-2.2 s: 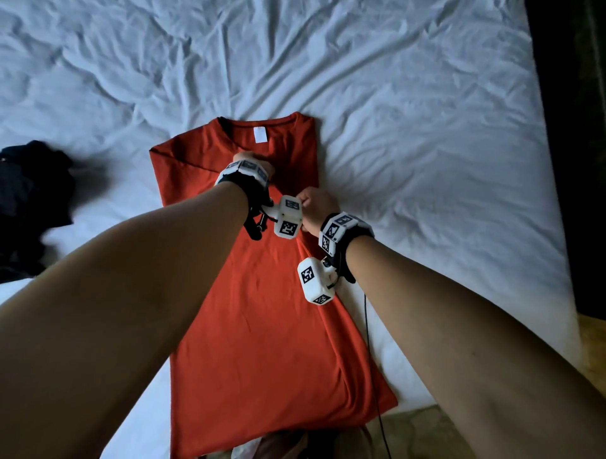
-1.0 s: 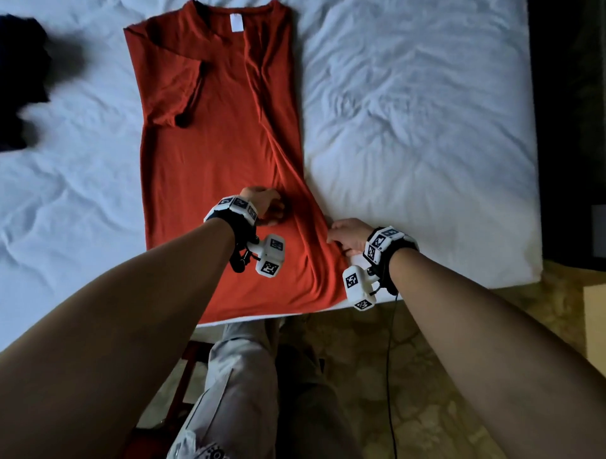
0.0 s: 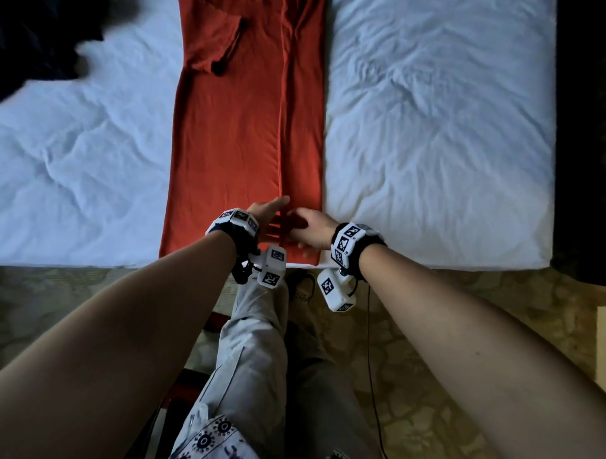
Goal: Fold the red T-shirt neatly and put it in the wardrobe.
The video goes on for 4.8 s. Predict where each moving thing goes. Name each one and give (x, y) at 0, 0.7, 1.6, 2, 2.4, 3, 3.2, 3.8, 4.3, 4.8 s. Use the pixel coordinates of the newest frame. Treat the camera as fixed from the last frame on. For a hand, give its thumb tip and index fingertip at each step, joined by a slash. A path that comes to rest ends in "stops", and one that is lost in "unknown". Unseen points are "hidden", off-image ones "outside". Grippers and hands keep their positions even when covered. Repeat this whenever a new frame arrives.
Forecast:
red T-shirt: (251, 109) (251, 111) (253, 117) (253, 117) (253, 117) (248, 107) (246, 125) (264, 115) (249, 101) (249, 101)
left hand: (291, 199)/(290, 215) (277, 255)/(272, 256) (263, 186)/(265, 190) (226, 83)/(227, 85) (183, 20)/(177, 27) (193, 17)/(186, 7) (202, 8)/outside (223, 1)/outside (218, 19)/(222, 18) (211, 101)/(210, 98)
right hand: (289, 235)/(286, 216) (303, 254)/(315, 252) (305, 188)/(306, 198) (275, 96)/(272, 93) (245, 45)/(246, 39) (218, 51)/(229, 24) (198, 25)/(219, 13) (275, 23)/(276, 37) (264, 24)/(265, 36) (251, 90)/(245, 91)

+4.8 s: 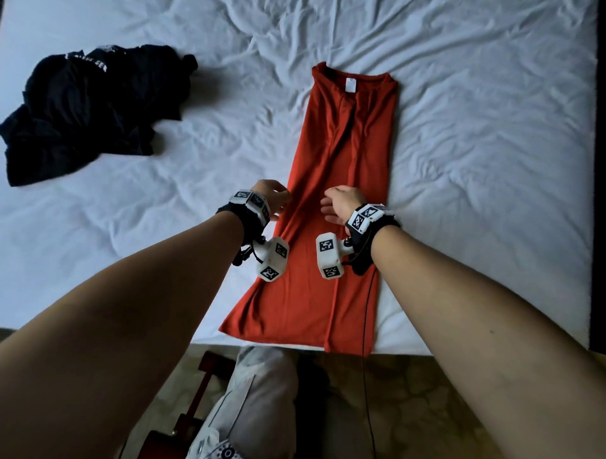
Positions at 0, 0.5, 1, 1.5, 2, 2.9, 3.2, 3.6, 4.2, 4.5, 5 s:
red T-shirt: (327, 203) (332, 211) (335, 221) (340, 215) (341, 209) (339, 214) (338, 210) (337, 213) (337, 208) (337, 207) (336, 202)
left hand: (288, 197)/(290, 197) (262, 284)/(259, 283) (276, 305)/(271, 295) (293, 310)/(294, 313) (285, 329)/(281, 321) (296, 338)/(291, 326) (280, 335)/(276, 327) (281, 342)/(275, 329) (305, 363)/(287, 338) (307, 397)/(289, 358) (291, 279)/(295, 285)
right hand: (328, 192)/(322, 192) (319, 256)/(314, 255) (313, 283)/(308, 283) (311, 307)/(315, 312) (320, 342)/(326, 327) (318, 351)/(317, 344) (317, 349)/(313, 341) (314, 345)/(321, 355) (351, 340)/(357, 342) (351, 346)/(363, 336) (342, 287)/(341, 289)

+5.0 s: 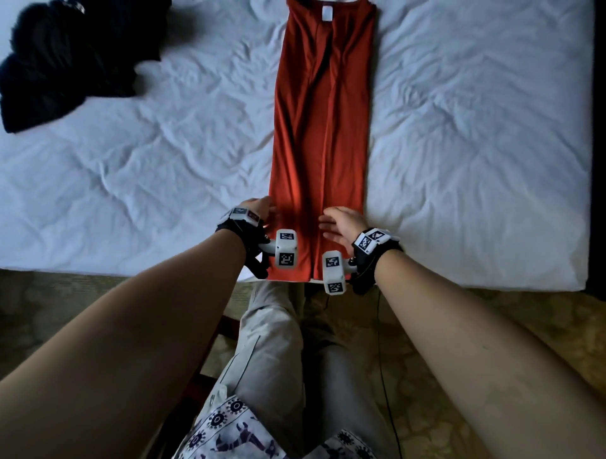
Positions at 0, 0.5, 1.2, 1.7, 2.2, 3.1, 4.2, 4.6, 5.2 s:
left hand: (273, 204)/(276, 207) (281, 102)/(284, 99) (333, 27)/(334, 24) (337, 3)/(327, 19) (311, 18)/(310, 31) (278, 138)/(276, 146) (284, 254)/(278, 254) (277, 259)/(265, 243) (290, 234)/(295, 219)
right hand: (325, 210)/(323, 211) (330, 120)/(326, 115) (346, 21)/(335, 5) (331, 1)/(333, 15) (337, 50)/(334, 51) (306, 155)/(312, 166) (345, 245)/(354, 255) (342, 267)/(355, 255) (354, 236)/(346, 222)

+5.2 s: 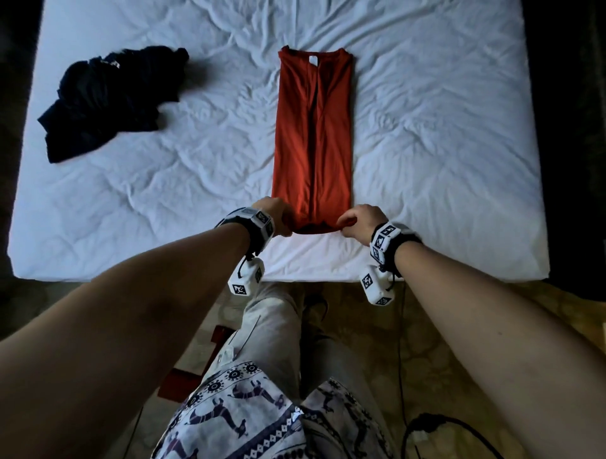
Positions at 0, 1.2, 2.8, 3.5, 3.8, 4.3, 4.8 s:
red T-shirt: (313, 147) (314, 125) (312, 134) (313, 149) (312, 130) (317, 120) (314, 123)
left hand: (289, 233)/(293, 222) (293, 122)/(299, 119) (273, 196)/(272, 202) (275, 195)/(280, 187) (273, 160)/(278, 152) (274, 85)/(277, 84) (280, 73)/(279, 73)
right hand: (342, 233)/(335, 222) (345, 130)/(329, 123) (350, 216)/(349, 219) (361, 203)/(357, 186) (362, 173)/(356, 157) (359, 95)/(358, 93) (349, 87)/(351, 85)

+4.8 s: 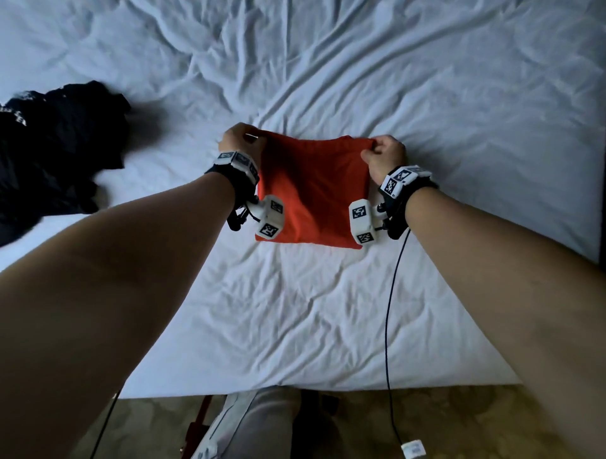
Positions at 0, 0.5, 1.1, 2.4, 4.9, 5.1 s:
red T-shirt: (312, 191) (312, 192) (339, 209) hidden hidden hidden
left hand: (263, 139)/(263, 134) (280, 180)/(272, 190) (290, 173)/(283, 158) unknown
right hand: (362, 153)/(365, 145) (342, 191)/(347, 202) (392, 213)/(389, 204) unknown

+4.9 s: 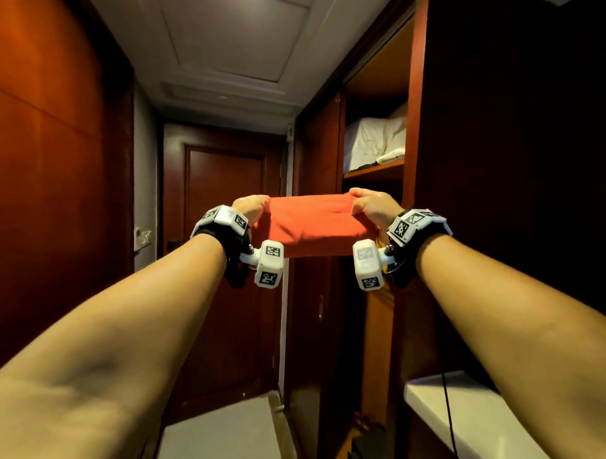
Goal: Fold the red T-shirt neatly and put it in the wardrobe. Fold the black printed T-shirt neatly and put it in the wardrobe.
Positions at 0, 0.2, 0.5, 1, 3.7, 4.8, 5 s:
red T-shirt: hidden (317, 206) (323, 194) (332, 170) (354, 166) hidden hidden

